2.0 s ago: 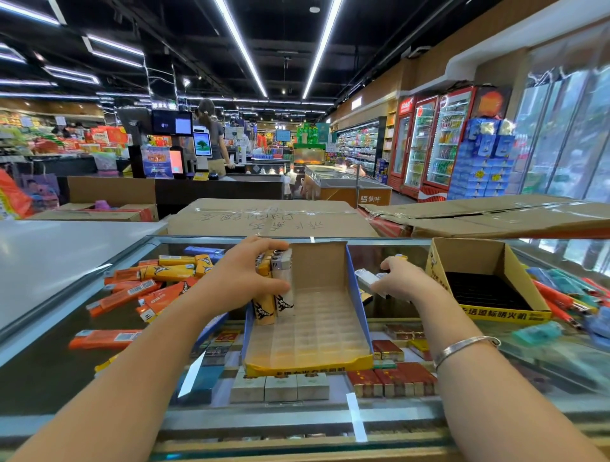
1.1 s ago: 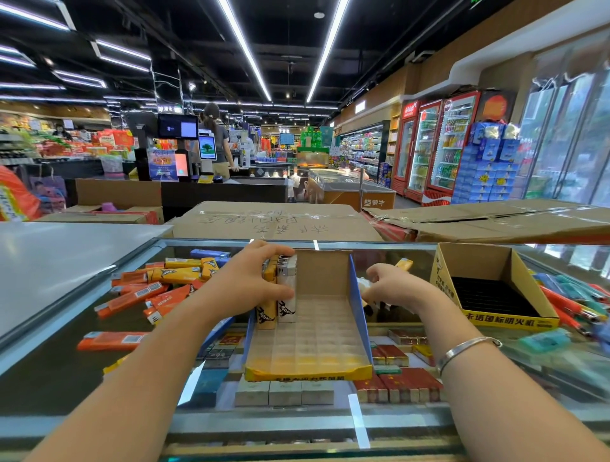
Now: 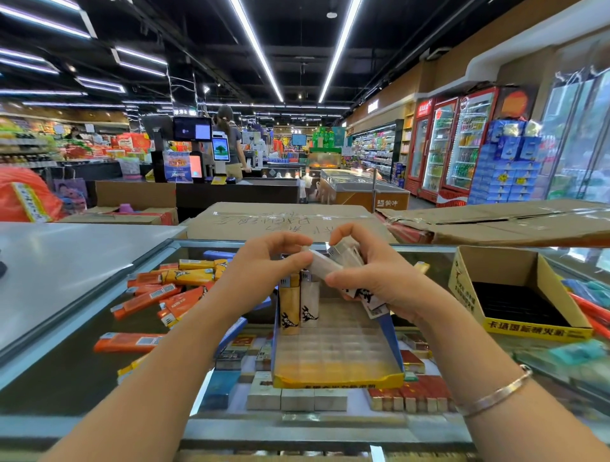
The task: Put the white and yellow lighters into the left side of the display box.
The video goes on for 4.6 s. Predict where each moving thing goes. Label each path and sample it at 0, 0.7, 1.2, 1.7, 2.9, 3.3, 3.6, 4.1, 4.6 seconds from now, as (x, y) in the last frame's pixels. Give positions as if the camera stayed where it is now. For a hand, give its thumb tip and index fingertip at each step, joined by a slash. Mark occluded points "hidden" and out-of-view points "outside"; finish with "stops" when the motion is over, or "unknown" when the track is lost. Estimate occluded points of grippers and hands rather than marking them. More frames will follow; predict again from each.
white lighter: (322, 265) (312, 300) (310, 302) (310, 307) hidden hidden hidden hidden hidden
white lighter: (355, 271) (371, 278) (370, 277) (363, 273) (310, 301) (309, 310) stops
white lighter: (370, 295) (376, 296) (376, 297) (375, 293) (373, 277) (372, 271) (369, 271) (338, 272) (317, 274)
left hand: (311, 252)/(316, 242) (324, 273)/(333, 261) (321, 271)/(326, 260) (327, 281)/(331, 261) (320, 274)/(329, 264) (324, 286)/(328, 277) (325, 294)/(325, 281) (322, 247)/(326, 236) (329, 256)/(327, 239)
right hand: (320, 283)/(324, 245) (337, 239)/(343, 239) (340, 251)/(341, 242) (327, 255)/(341, 251) (361, 223)/(360, 233) (368, 222)/(364, 237) (371, 267)/(367, 238) (331, 277)/(334, 232) (313, 283)/(323, 267)

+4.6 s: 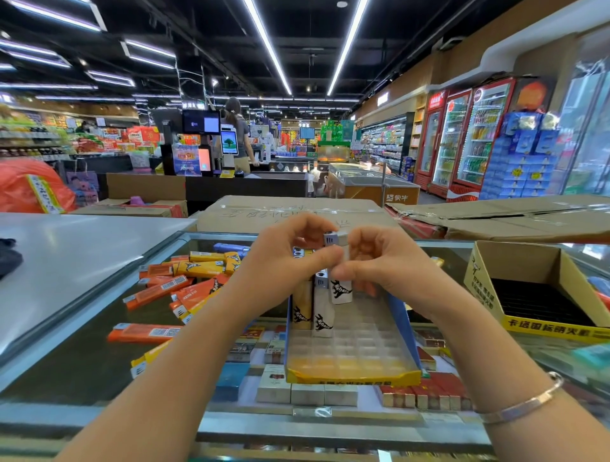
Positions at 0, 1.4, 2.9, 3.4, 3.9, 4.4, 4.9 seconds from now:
yellow and blue cardboard display box: (351, 321) (349, 318) (330, 315) (320, 311) (317, 310) (326, 306) (338, 308)
white lighter: (338, 268) (313, 305) stops
yellow lighter: hidden hidden hidden hidden hidden (392, 267) (369, 238)
left hand: (345, 249)/(343, 232) (332, 249)/(333, 250) (291, 251)/(300, 242) (274, 254)/(283, 245) (271, 254)/(277, 246) (284, 246)/(289, 239) (293, 227)/(289, 221)
right hand: (328, 277)/(338, 260) (380, 254)/(368, 249) (417, 268)/(420, 258) (400, 269)/(407, 263) (338, 271)/(343, 276) (387, 288)/(393, 279) (349, 243)/(352, 224)

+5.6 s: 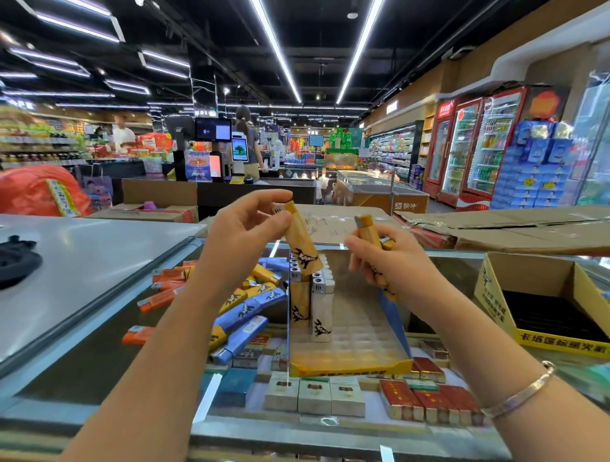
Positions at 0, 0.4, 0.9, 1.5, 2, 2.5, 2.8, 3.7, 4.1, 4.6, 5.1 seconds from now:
yellow lighter: (301, 240) (302, 282) (299, 299) (302, 306) (302, 311) (302, 311) (302, 311) hidden hidden hidden hidden
yellow lighter: (372, 248) (370, 254) (369, 254) (369, 253) (354, 266) (322, 263) (295, 280) (302, 313) stops
yellow lighter: (388, 271) (388, 278) (387, 279) (387, 279) (385, 290) (383, 302) (390, 287) (392, 287) (370, 275) (354, 278) (309, 275)
left hand: (288, 213)/(297, 196) (307, 260)/(320, 248) (301, 280)/(298, 275) (303, 286)/(308, 280) (310, 247)/(312, 234) (299, 242)/(308, 230) (294, 254)/(305, 243) (313, 293)/(306, 290) (311, 267)/(307, 278) (325, 267)/(339, 236) (292, 245)/(297, 237)
right hand: (342, 237)/(343, 243) (340, 241)/(343, 249) (341, 238)/(342, 247) (341, 238)/(344, 247) (325, 281)/(331, 272) (330, 247)/(331, 283) (352, 227)/(362, 259) (356, 222)/(365, 255) (363, 288)/(351, 261) (344, 274)/(317, 253) (362, 228)/(360, 240)

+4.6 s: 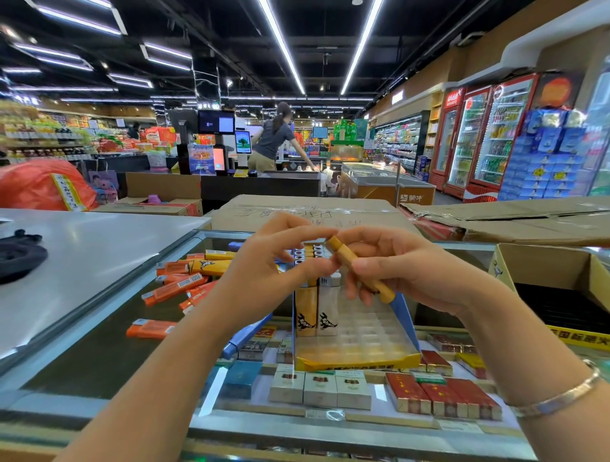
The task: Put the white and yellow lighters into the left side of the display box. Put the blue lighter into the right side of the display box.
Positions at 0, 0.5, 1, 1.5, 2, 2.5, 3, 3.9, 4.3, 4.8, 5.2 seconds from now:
yellow and blue cardboard display box: (354, 311) (354, 311) (354, 311) (354, 311) (355, 307) (394, 307) (390, 306) (398, 307) stops
yellow lighter: (360, 270) (314, 267) (305, 305) (306, 314) (353, 306) stops
blue lighter: hidden hidden hidden hidden hidden hidden hidden hidden hidden (297, 258) (273, 206)
white lighter: hidden hidden hidden hidden hidden (322, 284) (317, 281) (295, 246) (296, 282) (296, 267) (283, 213)
left hand: (331, 259)/(345, 226) (296, 236)/(302, 228) (316, 271)/(319, 269) (319, 289)/(314, 289) (308, 244)/(308, 244) (324, 249)/(335, 257) (324, 287)/(316, 268) (283, 260)/(280, 249) (287, 302)/(281, 284) (297, 282)/(289, 260) (300, 224)/(295, 212)
right hand: (351, 266)/(322, 244) (369, 219)/(367, 231) (371, 240)/(365, 229) (371, 239)/(365, 231) (385, 280)/(371, 242) (422, 269)/(405, 246) (425, 269)/(415, 246) (436, 268)/(423, 250) (436, 267)/(426, 248) (435, 267)/(426, 248) (429, 265)/(426, 250)

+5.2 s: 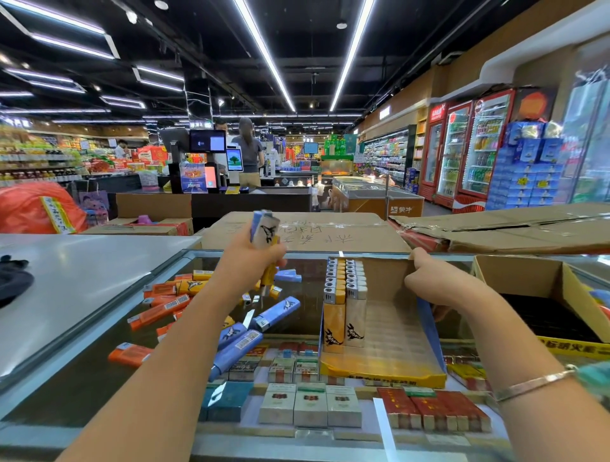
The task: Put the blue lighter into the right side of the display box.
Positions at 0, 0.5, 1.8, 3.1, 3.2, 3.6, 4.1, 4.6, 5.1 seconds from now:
yellow lighter: (270, 270) (301, 239) (406, 283) stops
blue lighter: (257, 227) (295, 230) (338, 244) (333, 242) (325, 238) (320, 243) (345, 282) (402, 238) (391, 280)
white lighter: (267, 233) (266, 233) (328, 258) (325, 255) (307, 242) (296, 237) (328, 250) (313, 243) (325, 272)
left hand: (285, 243)/(279, 232) (288, 208)/(297, 205) (346, 267)/(342, 272) (346, 262)/(347, 267) (336, 248)/(345, 250) (331, 231)/(327, 231) (367, 275)/(354, 269) (325, 225)/(337, 245) (337, 244)/(352, 268)
right hand: (411, 279)/(408, 264) (301, 287)/(301, 255) (408, 259)/(394, 252) (405, 261)/(393, 259) (388, 246)/(382, 239) (330, 267)/(343, 241) (356, 246)/(334, 222) (413, 208)/(413, 203) (389, 259)/(379, 247)

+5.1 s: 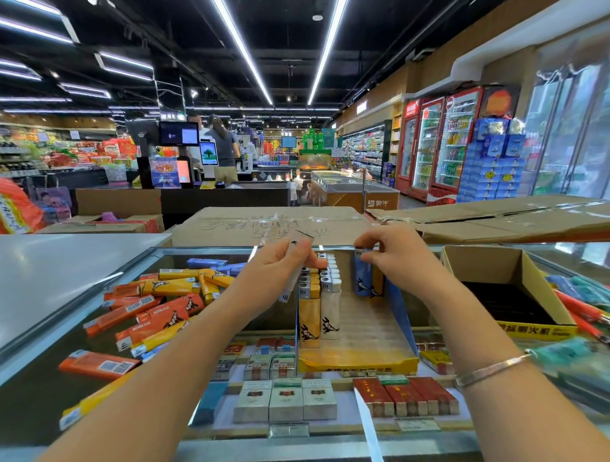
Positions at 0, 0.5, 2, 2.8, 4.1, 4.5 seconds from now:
blue lighter: (363, 272) (358, 273) (348, 276) stops
white lighter: (294, 267) (294, 268) (327, 228) (331, 308) (315, 312) (315, 312)
left hand: (306, 238)/(323, 262) (308, 236)/(320, 260) (310, 251)/(307, 226) (319, 333)/(333, 258) (221, 353)/(217, 287) (218, 350)/(205, 319)
right hand: (361, 251)/(351, 240) (360, 250)/(351, 241) (346, 221)/(342, 208) (320, 290)/(318, 278) (325, 275)/(344, 244) (329, 274)/(343, 243)

